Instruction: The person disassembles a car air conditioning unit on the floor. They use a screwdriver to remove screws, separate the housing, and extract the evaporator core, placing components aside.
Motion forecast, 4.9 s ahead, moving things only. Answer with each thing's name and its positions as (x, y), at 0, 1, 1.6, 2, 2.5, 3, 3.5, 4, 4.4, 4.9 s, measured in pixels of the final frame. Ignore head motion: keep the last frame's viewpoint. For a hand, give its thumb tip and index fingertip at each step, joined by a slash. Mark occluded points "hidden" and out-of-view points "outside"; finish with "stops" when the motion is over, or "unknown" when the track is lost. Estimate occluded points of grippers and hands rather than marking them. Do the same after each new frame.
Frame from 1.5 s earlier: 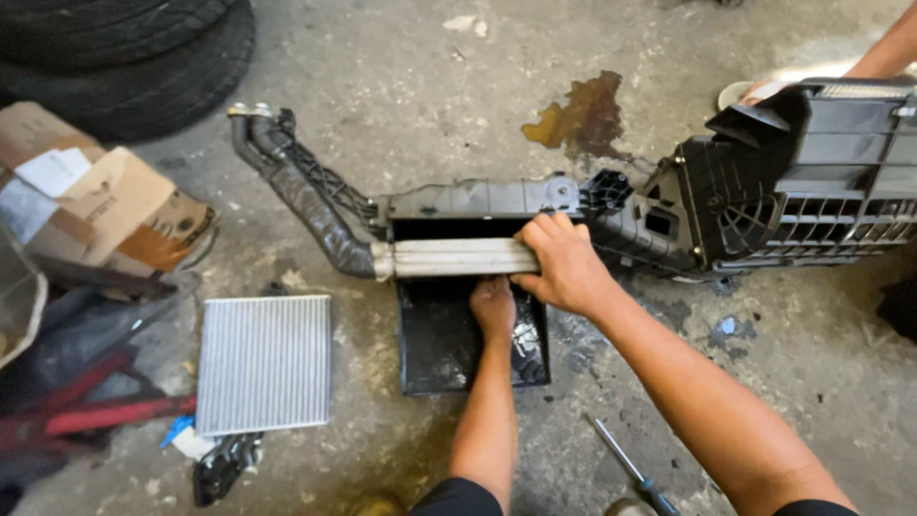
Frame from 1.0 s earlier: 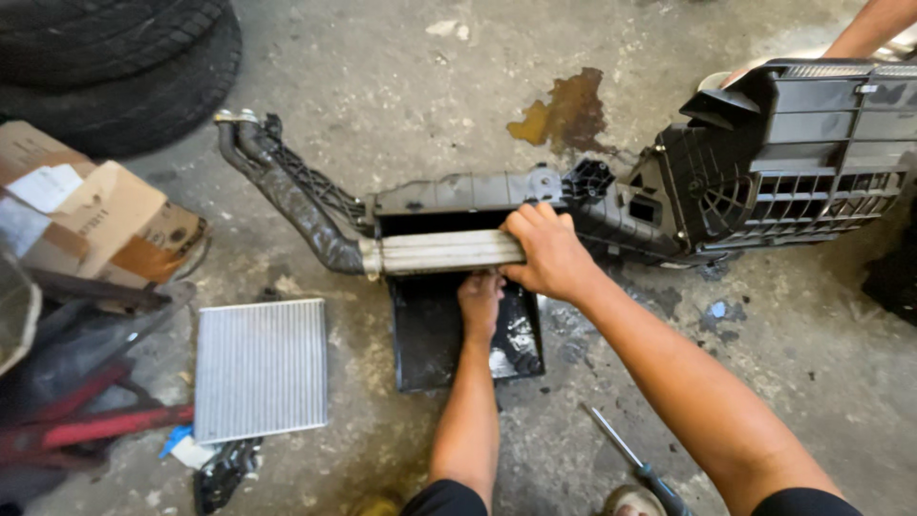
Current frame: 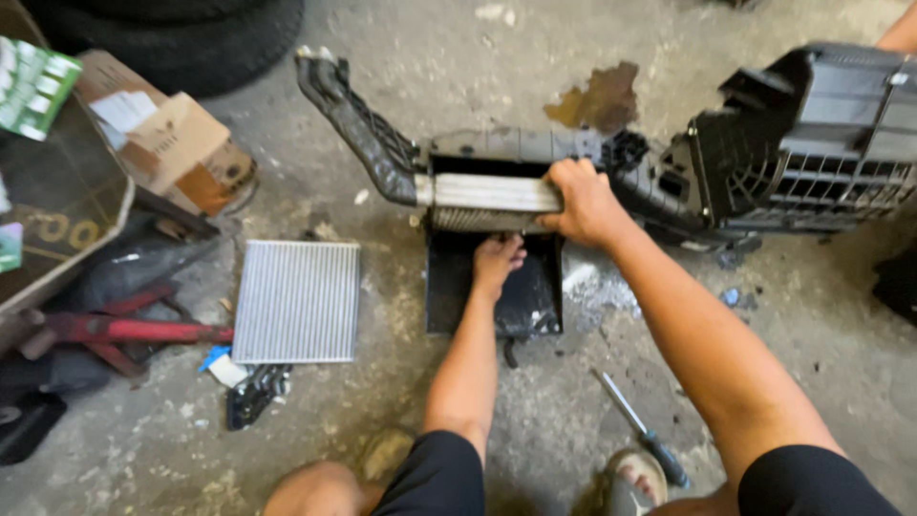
small sensor probe on thin wire: hidden hidden (521, 272) (519, 275) (494, 269) (490, 268) (512, 276) (520, 275) (510, 267) (504, 268)
left hand: (522, 224)/(524, 223) (528, 227)/(527, 239) (524, 271)/(529, 278) (515, 268)/(527, 276) (489, 255)/(492, 262) (482, 261)/(491, 262) (502, 269)/(510, 268) (513, 263)/(517, 266) (505, 258)/(507, 256) (498, 255)/(501, 255)
right hand: (541, 224)/(547, 184) (541, 231)/(545, 191) (557, 232)/(555, 190) (523, 280)/(522, 269) (530, 278)/(530, 271) (526, 280)/(524, 272) (522, 279)/(523, 271) (528, 277)/(535, 271) (514, 268)/(520, 266) (508, 269)/(514, 273)

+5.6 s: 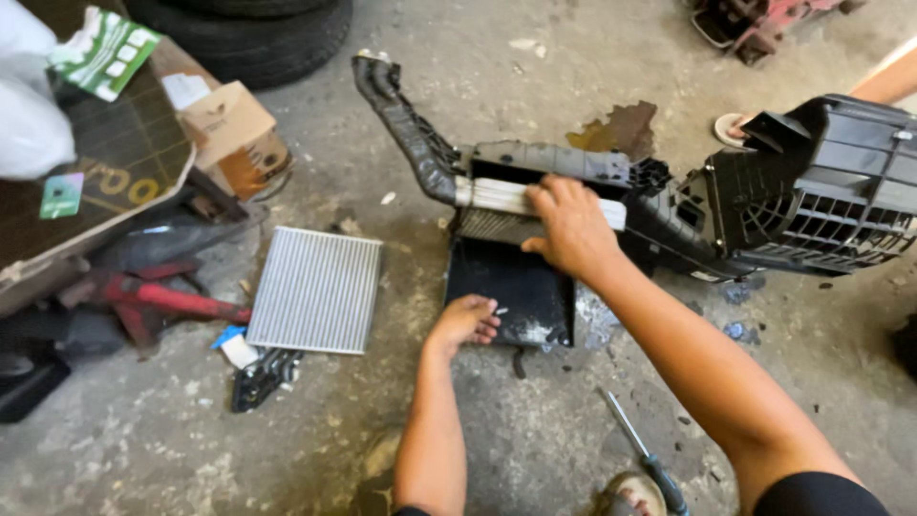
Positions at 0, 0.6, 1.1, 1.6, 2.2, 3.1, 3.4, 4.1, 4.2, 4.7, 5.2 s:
evaporator core with black pipes: (516, 208) (567, 243) (891, 441) outside outside (872, 472) stops
black plastic AC housing: (519, 258) (519, 258) (519, 258) (519, 258) (519, 258) (519, 258) (519, 258) (519, 258) (519, 258) (519, 238) (524, 253)
long screwdriver with dark handle: (645, 453) (645, 453) (645, 453) (645, 453) (645, 453) (645, 453) (645, 453) (645, 453) (645, 453) (645, 453) (617, 421)
left hand: (500, 292)/(502, 297) (508, 280)/(478, 248) (473, 278)/(471, 268) (472, 279)/(454, 268) (468, 286)/(459, 270) (489, 284)/(478, 275) (494, 263)/(484, 252) (436, 273)/(435, 265) (431, 275)/(427, 269) (450, 288)/(444, 290) (453, 302)/(441, 301)
right hand: (526, 250)/(534, 202) (611, 278)/(627, 239) outside outside outside (715, 456)/(723, 419) (675, 366)/(672, 334) (625, 378)/(608, 328) (603, 367)/(582, 311) (619, 425)/(607, 407) (610, 438)/(610, 423)

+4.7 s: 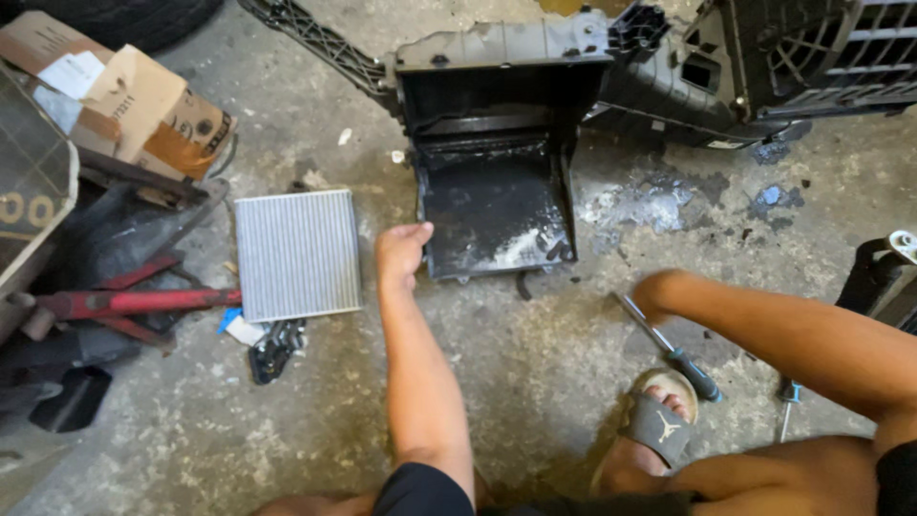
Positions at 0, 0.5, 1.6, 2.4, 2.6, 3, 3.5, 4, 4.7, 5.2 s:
black plastic AC housing: (494, 146) (505, 162) (503, 160) (508, 164) (506, 163) (503, 167) (498, 158) (488, 145) (481, 131) (484, 138)
long screwdriver with dark handle: (671, 348) (638, 319) (547, 196) (535, 207) (529, 209) (528, 201) (543, 200) (546, 197) (539, 189) (560, 168)
right hand: (641, 324)/(628, 306) (634, 336)/(634, 321) (553, 214)/(554, 202) (539, 222)/(540, 209) (535, 230)/(537, 210) (533, 222)/(533, 205) (549, 223)/(552, 206) (549, 218)/(551, 203) (546, 203)/(547, 195) (570, 173)/(580, 172)

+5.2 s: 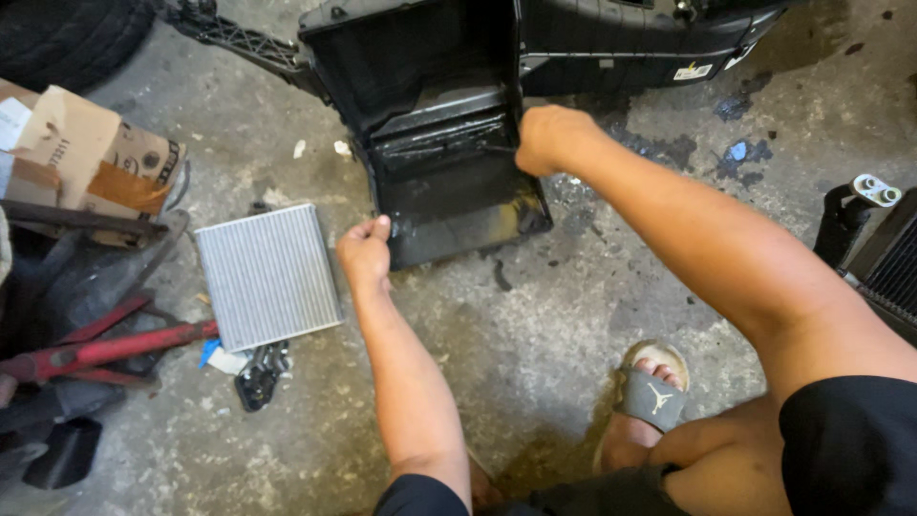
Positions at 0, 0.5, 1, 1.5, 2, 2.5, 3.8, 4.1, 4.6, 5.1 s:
long screwdriver with dark handle: (516, 151) (525, 140) (528, 153) (523, 148) (539, 175) (658, 171) (774, 294) (783, 287) (788, 270) (782, 239)
left hand: (385, 213)/(384, 217) (388, 219)/(384, 222) (394, 224)/(387, 226) (394, 225)/(387, 226) (395, 224)/(389, 225) (470, 195)/(472, 177) (802, 147)/(828, 80) (655, 204)/(655, 158) (573, 205)/(560, 162) (558, 207)/(544, 168)
right hand: (528, 153)/(539, 151) (549, 140)/(542, 136) (550, 144)/(547, 155) (547, 147)/(536, 147) (566, 162)/(549, 167) (672, 174)/(653, 167) (794, 292)/(770, 286) (801, 290)/(777, 284) (776, 277)/(799, 267) (748, 265)/(774, 269)

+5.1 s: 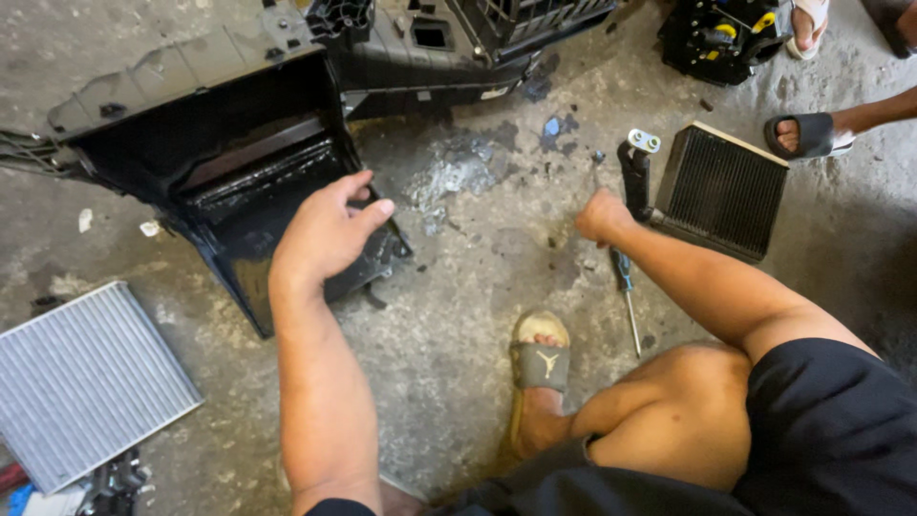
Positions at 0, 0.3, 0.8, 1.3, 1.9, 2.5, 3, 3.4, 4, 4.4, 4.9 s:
long screwdriver with dark handle: (598, 189) (603, 185) (600, 186) (600, 180) (562, 189) (493, 205) (483, 210) (394, 207) (330, 194) (320, 202) (261, 230)
left hand: (388, 210)/(367, 174) (385, 210)/(364, 175) (383, 211)/(361, 177) (380, 211)/(361, 179) (335, 208)/(314, 177) (237, 231)/(213, 204) (194, 248)/(172, 235) (212, 243)/(195, 236) (212, 248)/(199, 238) (218, 242)/(204, 231) (207, 259)/(192, 246)
right hand: (580, 218)/(600, 215) (587, 212)/(607, 202) (585, 219)/(602, 208) (587, 213)/(606, 198) (561, 212)/(568, 186) (513, 228)/(501, 197) (499, 220)/(499, 198) (432, 223)/(421, 200) (350, 211)/(350, 193) (324, 215)/(339, 200) (278, 242)/(291, 227)

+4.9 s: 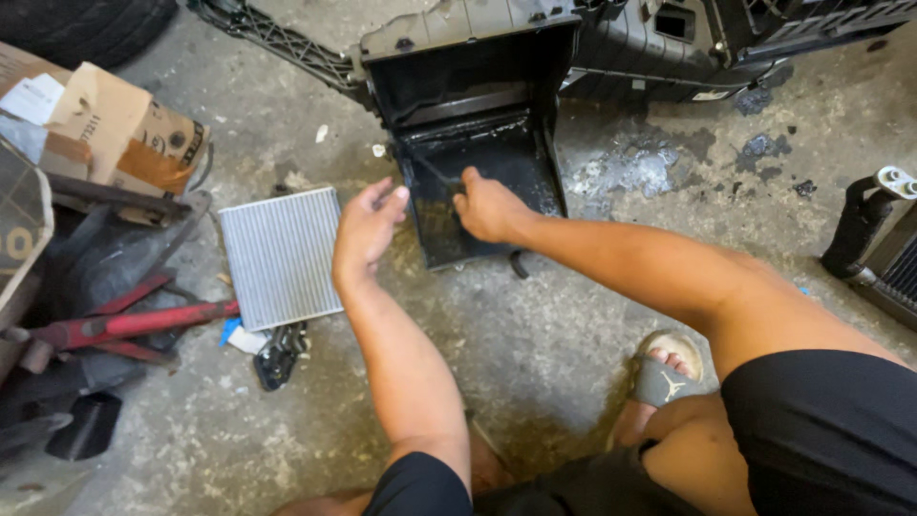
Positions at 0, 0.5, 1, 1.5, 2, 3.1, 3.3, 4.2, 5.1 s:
long screwdriver with dark handle: (449, 182) (518, 170) (565, 154) (607, 225) (621, 222) (660, 197) (658, 195) (592, 197) (703, 219)
left hand: (404, 194)/(391, 181) (398, 188)/(384, 175) (408, 181)/(394, 169) (434, 176)/(419, 162) (488, 180)/(470, 162) (566, 227)/(563, 225) (563, 227)/(564, 224) (606, 291)/(606, 294) (589, 270)/(587, 250)
right hand: (459, 197)/(472, 186) (523, 181)/(542, 172) (568, 163)/(588, 157) (614, 223)/(639, 232) (630, 220)/(633, 213) (673, 191)/(676, 188) (673, 190)/(676, 186) (611, 210)/(614, 205) (700, 233)/(711, 194)

